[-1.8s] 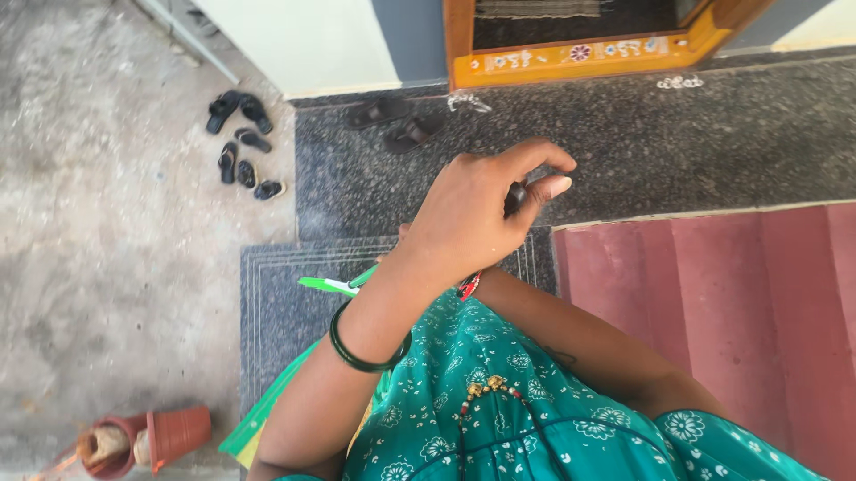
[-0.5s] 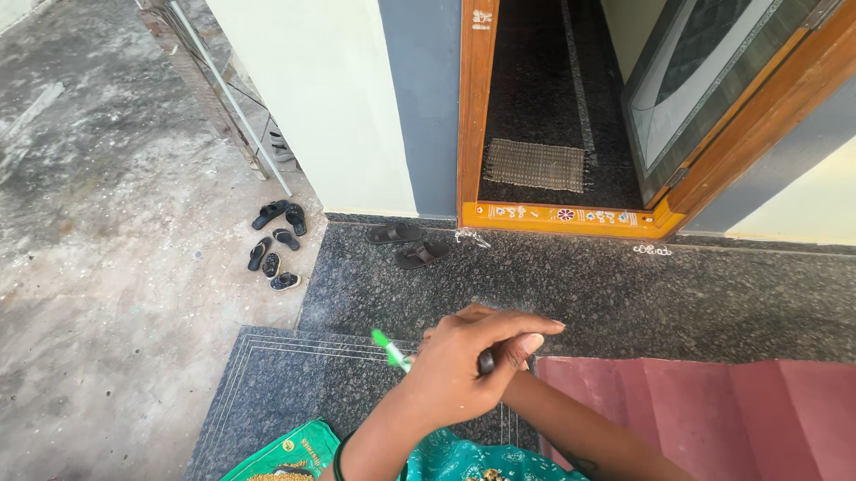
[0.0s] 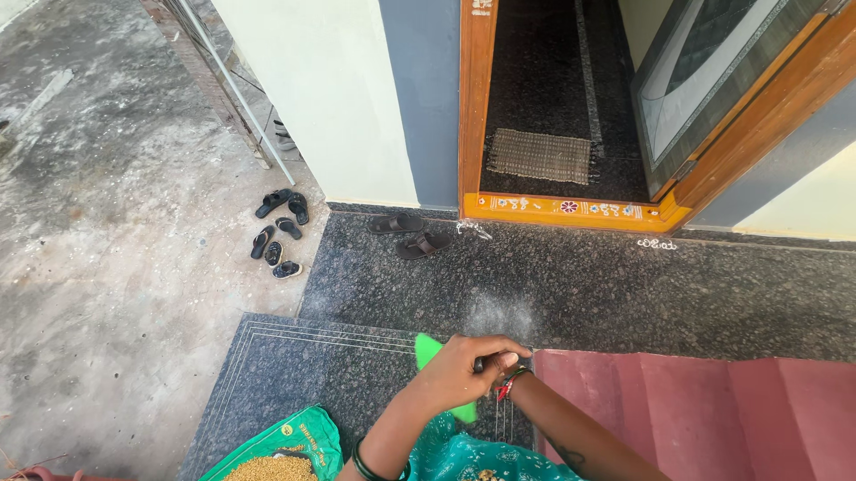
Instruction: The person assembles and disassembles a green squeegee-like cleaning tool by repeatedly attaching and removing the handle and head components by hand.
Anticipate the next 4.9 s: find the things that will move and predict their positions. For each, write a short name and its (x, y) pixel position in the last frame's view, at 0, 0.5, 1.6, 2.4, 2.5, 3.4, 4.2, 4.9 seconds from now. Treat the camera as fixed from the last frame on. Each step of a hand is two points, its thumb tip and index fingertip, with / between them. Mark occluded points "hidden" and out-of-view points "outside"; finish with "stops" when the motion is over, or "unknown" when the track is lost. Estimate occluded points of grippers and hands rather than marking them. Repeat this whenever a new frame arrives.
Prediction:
green long-handled squeegee with black grip: (452, 371) (503, 331) (523, 376) (451, 362) (454, 361) (481, 327) (549, 352) (500, 371)
left hand: (515, 360)/(528, 353) (525, 349)/(545, 339) (543, 349)/(556, 339) (558, 374)/(576, 352) (551, 366)/(565, 352) (560, 402)/(601, 370) (549, 368)/(571, 357) (533, 304)/(552, 283)
right hand: (462, 360)/(459, 360) (488, 335)/(489, 332) (519, 356)/(517, 350) (492, 357)/(479, 346) (489, 355)/(478, 345) (510, 357)/(495, 332) (522, 373)/(529, 375) (477, 379)/(476, 353)

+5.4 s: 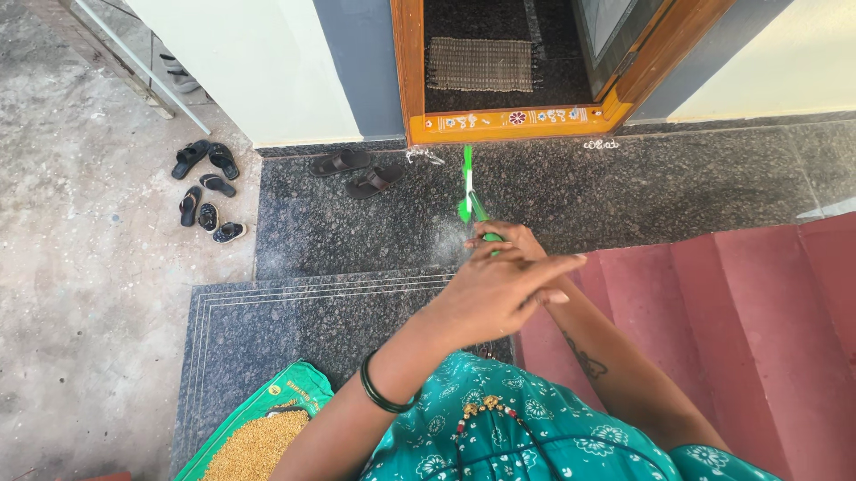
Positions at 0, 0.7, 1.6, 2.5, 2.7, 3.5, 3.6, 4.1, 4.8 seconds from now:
green long-handled squeegee with black grip: (487, 235) (479, 272) (475, 237) (516, 262) (492, 270) (499, 256) (487, 253) (501, 251) (503, 247)
left hand: (560, 294)/(583, 248) (505, 181)/(511, 134) (489, 162)/(462, 103) (553, 239)/(564, 163) (517, 216)/(507, 171) (536, 231)/(545, 154) (515, 202)/(507, 132) (540, 235)/(547, 203) (537, 187)/(522, 135)
right hand: (495, 239)/(476, 234) (466, 263)/(469, 252) (470, 252)/(470, 232) (485, 268)/(486, 243) (477, 286)/(482, 253) (479, 268)/(482, 240) (470, 272)/(477, 245) (500, 250)/(501, 243) (490, 262)/(493, 237)

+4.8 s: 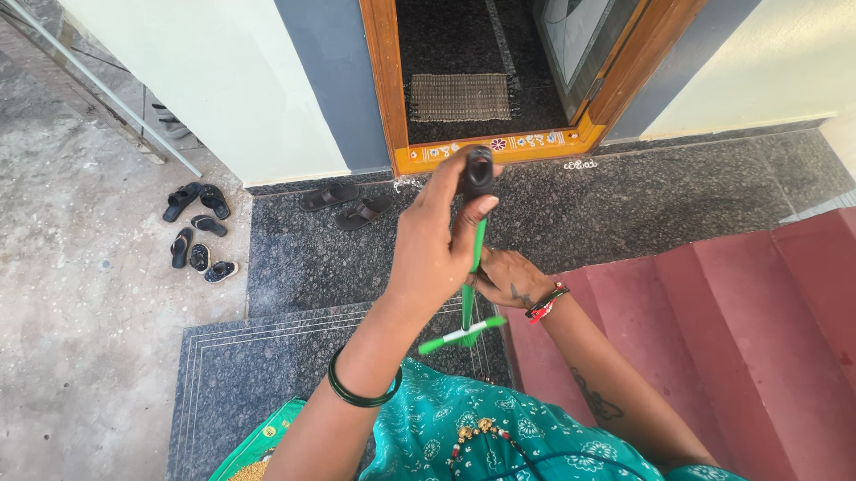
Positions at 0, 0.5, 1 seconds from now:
green long-handled squeegee with black grip: (475, 261) (467, 269) (436, 268)
left hand: (494, 200)/(477, 157) (492, 260)/(499, 233) (483, 248)/(492, 189)
right hand: (466, 280)/(467, 257) (470, 279)/(470, 266) (442, 258)/(432, 246)

